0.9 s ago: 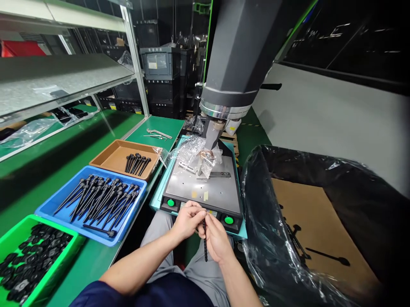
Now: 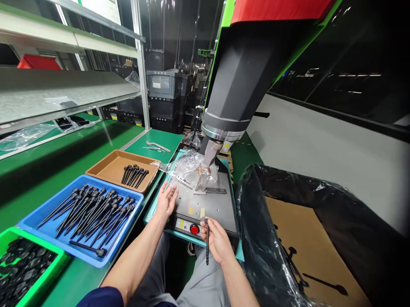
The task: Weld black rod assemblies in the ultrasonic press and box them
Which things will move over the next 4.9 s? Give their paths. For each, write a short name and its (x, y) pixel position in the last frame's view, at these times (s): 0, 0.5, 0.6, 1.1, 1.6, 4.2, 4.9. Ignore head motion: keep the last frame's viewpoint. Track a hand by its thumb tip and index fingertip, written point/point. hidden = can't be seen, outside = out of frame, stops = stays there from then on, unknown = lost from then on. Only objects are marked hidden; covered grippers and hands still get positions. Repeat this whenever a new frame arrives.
black plastic rod with round head: (208, 241) (201, 215) (200, 211) (204, 182) hidden (200, 180) (200, 180)
small black plastic cap: (206, 220) hidden hidden hidden hidden (205, 169) (205, 169)
clear plastic film sheet: (188, 169) (188, 172) (189, 173) (186, 168) (185, 167) (187, 166) (190, 161)
left hand: (172, 187)/(168, 183) (182, 191)/(188, 191) (186, 191)/(189, 190) (185, 184)/(185, 186) (183, 182)/(184, 183) unknown
right hand: (208, 219)/(206, 218) (203, 196)/(202, 194) (201, 193)/(200, 190) (204, 175)/(206, 171) (203, 168)/(205, 166) (217, 166)/(215, 166) (222, 177)/(214, 182)

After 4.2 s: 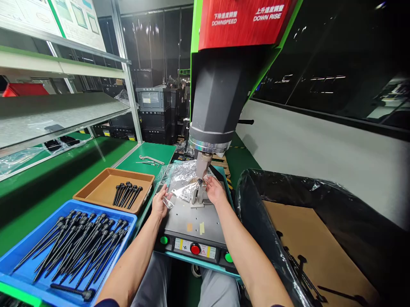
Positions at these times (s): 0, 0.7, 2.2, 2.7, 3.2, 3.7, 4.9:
right hand: (211, 177)/(209, 177) (217, 188)/(210, 194) (233, 254)/(241, 243) (233, 254)/(241, 243) (236, 250)/(240, 241) (202, 214)/(199, 211) (201, 182)/(200, 180)

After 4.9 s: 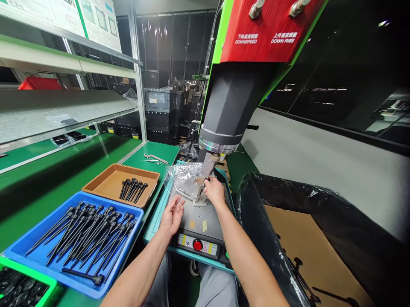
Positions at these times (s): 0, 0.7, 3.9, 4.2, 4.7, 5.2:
black plastic rod with round head: (201, 190) (191, 222) hidden hidden hidden hidden
left hand: (176, 202)/(177, 197) (191, 227)/(194, 221) (34, 268)/(35, 271) (127, 238)/(133, 230) (171, 243)/(174, 240) (186, 254)/(189, 244)
right hand: (207, 181)/(206, 180) (198, 224)/(196, 215) unknown

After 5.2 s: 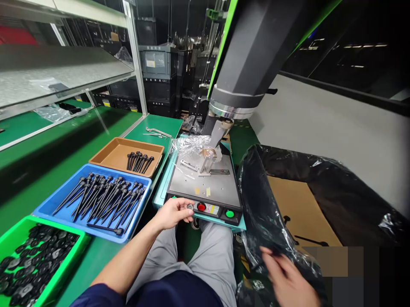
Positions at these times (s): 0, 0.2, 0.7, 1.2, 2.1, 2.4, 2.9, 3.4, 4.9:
black plastic rod with round head: (274, 254) (209, 223) (200, 223) (201, 224) (208, 224) (207, 221) (217, 225) (226, 205) (206, 163)
small black plastic cap: (190, 206) (191, 206) (194, 213) (195, 217) hidden hidden (213, 207) (227, 189) (209, 153)
left hand: (194, 212)/(196, 205) (193, 211)/(197, 203) (194, 214)/(199, 207) (196, 217)/(200, 210) (206, 219)/(210, 210) (208, 215)/(210, 204) (207, 197)/(205, 189) (193, 174)/(191, 173) (195, 177)/(194, 172)
right hand: (263, 254)/(259, 256) (208, 226)/(202, 226) (198, 222)/(195, 229) (202, 224)/(201, 232) (208, 225)/(209, 236) (208, 219)/(207, 230) (219, 208)/(210, 205) (229, 190)/(227, 186) (209, 151)/(210, 149)

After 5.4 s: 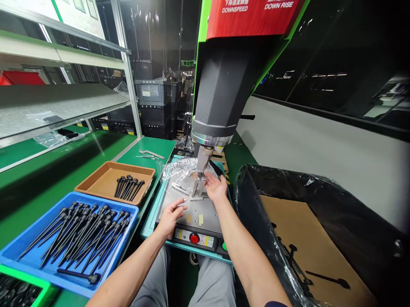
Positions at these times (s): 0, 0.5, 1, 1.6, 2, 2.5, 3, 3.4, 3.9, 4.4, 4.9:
left hand: (184, 206)/(184, 200) (184, 206)/(184, 200) (184, 206)/(183, 200) (182, 206)/(181, 200) (181, 210)/(180, 205) (163, 227)/(157, 215) (163, 229)/(157, 215) (164, 229)/(158, 216) (182, 219)/(179, 209) (181, 222)/(179, 215) (188, 203)/(188, 193)
right hand: (218, 173)/(209, 173) (210, 173)/(211, 176) (209, 173)/(210, 175) (210, 176)/(211, 178) (216, 179)/(212, 183) (229, 236)/(238, 229) (229, 246)/(238, 233) (228, 246)/(238, 233) (228, 246)/(237, 233) (235, 241)/(237, 234) (204, 190)/(201, 186)

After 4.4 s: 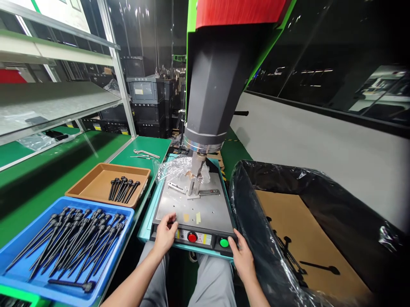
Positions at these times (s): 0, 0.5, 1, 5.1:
left hand: (178, 222)/(176, 215) (184, 203)/(184, 193) (183, 202)/(182, 190) (103, 268)/(99, 256)
right hand: (232, 237)/(234, 231) (199, 189)/(197, 185) (195, 172)/(197, 170) unknown

